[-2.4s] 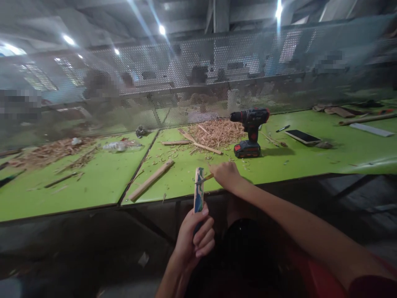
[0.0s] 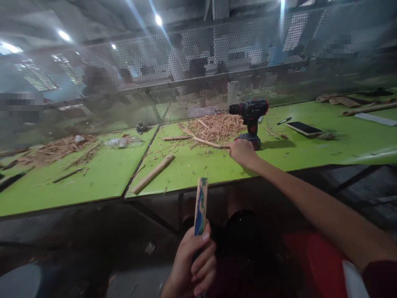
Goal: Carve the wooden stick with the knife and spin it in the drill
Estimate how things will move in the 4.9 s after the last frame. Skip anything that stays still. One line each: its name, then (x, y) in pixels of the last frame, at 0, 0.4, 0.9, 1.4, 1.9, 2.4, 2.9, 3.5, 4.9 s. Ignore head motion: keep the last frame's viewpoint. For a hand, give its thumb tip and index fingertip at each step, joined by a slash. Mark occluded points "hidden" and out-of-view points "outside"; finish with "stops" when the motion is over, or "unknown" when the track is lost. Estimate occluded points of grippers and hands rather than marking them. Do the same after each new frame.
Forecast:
wooden stick with blue and green paint: (200, 221) (203, 221) (202, 222) (201, 240) (206, 232) (201, 233) (201, 248) (206, 241) (211, 227)
yellow-handled knife: (228, 147) (215, 184) (212, 178) (229, 147) (218, 191) (212, 185) (235, 151) (216, 190) (213, 194)
left hand: (207, 231)/(205, 236) (212, 230)/(211, 234) (212, 227)/(209, 230) (211, 257)/(210, 261) (214, 237)/(214, 241) (211, 237)/(207, 244) (211, 263)/(210, 269) (218, 245)/(213, 252) (219, 212)/(217, 226)
right hand: (229, 146)/(229, 146) (216, 174)/(218, 179) (215, 167)/(214, 169) (230, 146)/(229, 147) (218, 181)/(222, 188) (214, 174)/(215, 177) (237, 152)/(240, 153) (221, 182)/(220, 186) (213, 184)/(221, 191)

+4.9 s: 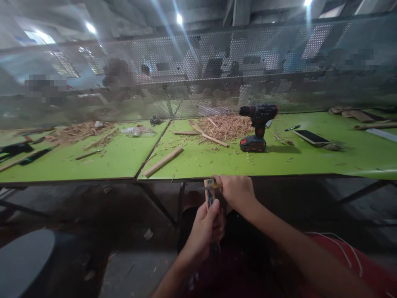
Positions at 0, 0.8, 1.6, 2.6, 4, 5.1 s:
wooden stick with blue and green paint: (213, 211) (201, 204) (194, 215) (205, 209) (204, 224) (209, 228)
yellow-handled knife: (216, 186) (207, 171) hidden (211, 178) (224, 165) hidden
left hand: (221, 198)/(217, 212) (208, 186)/(205, 200) (205, 198)/(200, 213) (214, 195)/(208, 209) (214, 208)/(208, 224) (215, 209)/(208, 225)
right hand: (218, 177)/(224, 185) (210, 162)/(215, 168) (212, 153)/(215, 155) (215, 170)/(221, 177) (226, 160)/(230, 166) unknown

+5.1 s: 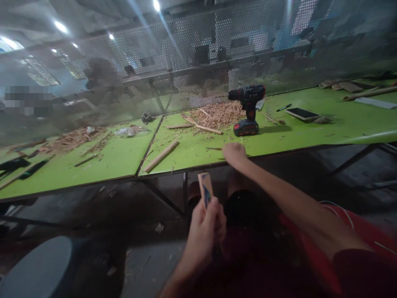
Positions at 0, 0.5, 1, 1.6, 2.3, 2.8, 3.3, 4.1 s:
wooden stick with blue and green paint: (210, 207) (208, 197) (219, 210) (213, 201) (200, 200) (203, 202) (208, 201) (209, 201)
yellow-handled knife: hidden (213, 171) (215, 172) (217, 173) (203, 168) (221, 149) (214, 171) (214, 167)
left hand: (213, 190)/(209, 205) (216, 184)/(212, 198) (221, 192)/(216, 207) (220, 187)/(217, 202) (206, 184)/(202, 198) (210, 190)/(208, 205) (217, 188)/(212, 201) (218, 186)/(212, 200)

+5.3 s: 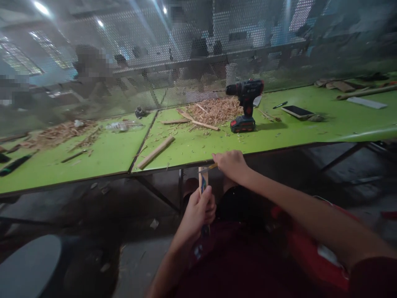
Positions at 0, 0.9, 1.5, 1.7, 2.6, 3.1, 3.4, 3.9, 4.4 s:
wooden stick with blue and green paint: (204, 199) (204, 209) (208, 210) (210, 211) (206, 207) (206, 207) (218, 220) (213, 212) (214, 214)
yellow-handled knife: (212, 166) (216, 171) (224, 170) (226, 171) (229, 164) (215, 171) (220, 150) (226, 177) (231, 176)
left hand: (213, 185)/(208, 199) (214, 197)/(208, 213) (220, 201)/(212, 218) (223, 202)/(215, 220) (217, 194)/(209, 209) (219, 192)/(210, 206) (226, 207)/(215, 221) (226, 203)/(217, 218) (228, 205)/(218, 216)
right hand: (214, 155)/(219, 161) (212, 160)/(220, 163) (219, 159)/(228, 162) (222, 158)/(229, 161) (225, 159)/(231, 163) (217, 159)/(223, 166) (223, 150)/(227, 154) (222, 168)/(230, 172) (226, 164)/(234, 168)

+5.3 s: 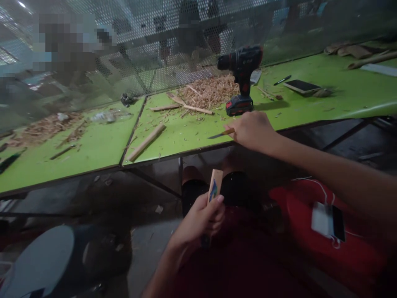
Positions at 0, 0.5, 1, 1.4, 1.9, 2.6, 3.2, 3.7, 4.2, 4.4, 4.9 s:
wooden stick with blue and green paint: (212, 204) (211, 200) (206, 200) (211, 204) (211, 203) (213, 201) (217, 204) (222, 207) (222, 205) (214, 196) (200, 173)
yellow-handled knife: (228, 132) (225, 165) (220, 156) (230, 163) (225, 163) (226, 168) (231, 168) (238, 170) (238, 128) (248, 146) (225, 175)
left hand: (226, 194)/(215, 211) (226, 191)/(216, 203) (223, 195)/(214, 214) (224, 194)/(215, 212) (229, 200)/(219, 214) (227, 191)/(218, 206) (231, 196)/(221, 208) (239, 198)/(226, 209) (240, 204)/(227, 219) (226, 186)/(218, 201) (205, 166)/(200, 167)
right hand: (226, 127)/(234, 130) (221, 151)/(229, 157) (222, 135)/(226, 140) (224, 152)/(233, 156) (225, 143)/(231, 149) (226, 154)/(235, 160) (227, 153)/(239, 160) (233, 153)/(241, 160) (241, 124)/(245, 130) (236, 146)/(248, 158) (216, 177)/(215, 185)

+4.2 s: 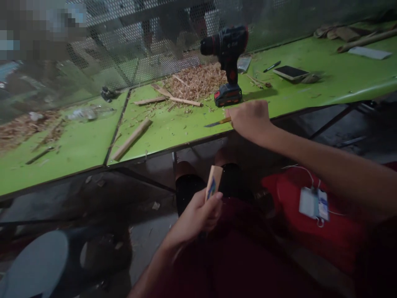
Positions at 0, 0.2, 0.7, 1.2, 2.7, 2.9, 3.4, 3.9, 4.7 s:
wooden stick with blue and green paint: (210, 199) (202, 191) (188, 169) (210, 182) (159, 115) (157, 116) (151, 125) (160, 129) (173, 134)
yellow-handled knife: (225, 120) (236, 138) (214, 169) (221, 133) (173, 117) (170, 117) (161, 114) (177, 124) hidden
left hand: (227, 197)/(216, 213) (213, 181)/(207, 196) (192, 162)/(188, 162) (200, 202)/(206, 182) (170, 113)/(170, 130) (167, 113)/(167, 130) (164, 122)/(165, 139) (168, 129)/(169, 145) (181, 136)/(182, 151)
right hand: (227, 116)/(232, 121) (224, 139)/(236, 150) (206, 171)/(205, 180) (206, 150)/(209, 151) (168, 104)/(175, 110) (164, 105)/(173, 111) (160, 97)/(168, 103) (175, 118)/(181, 123) unknown

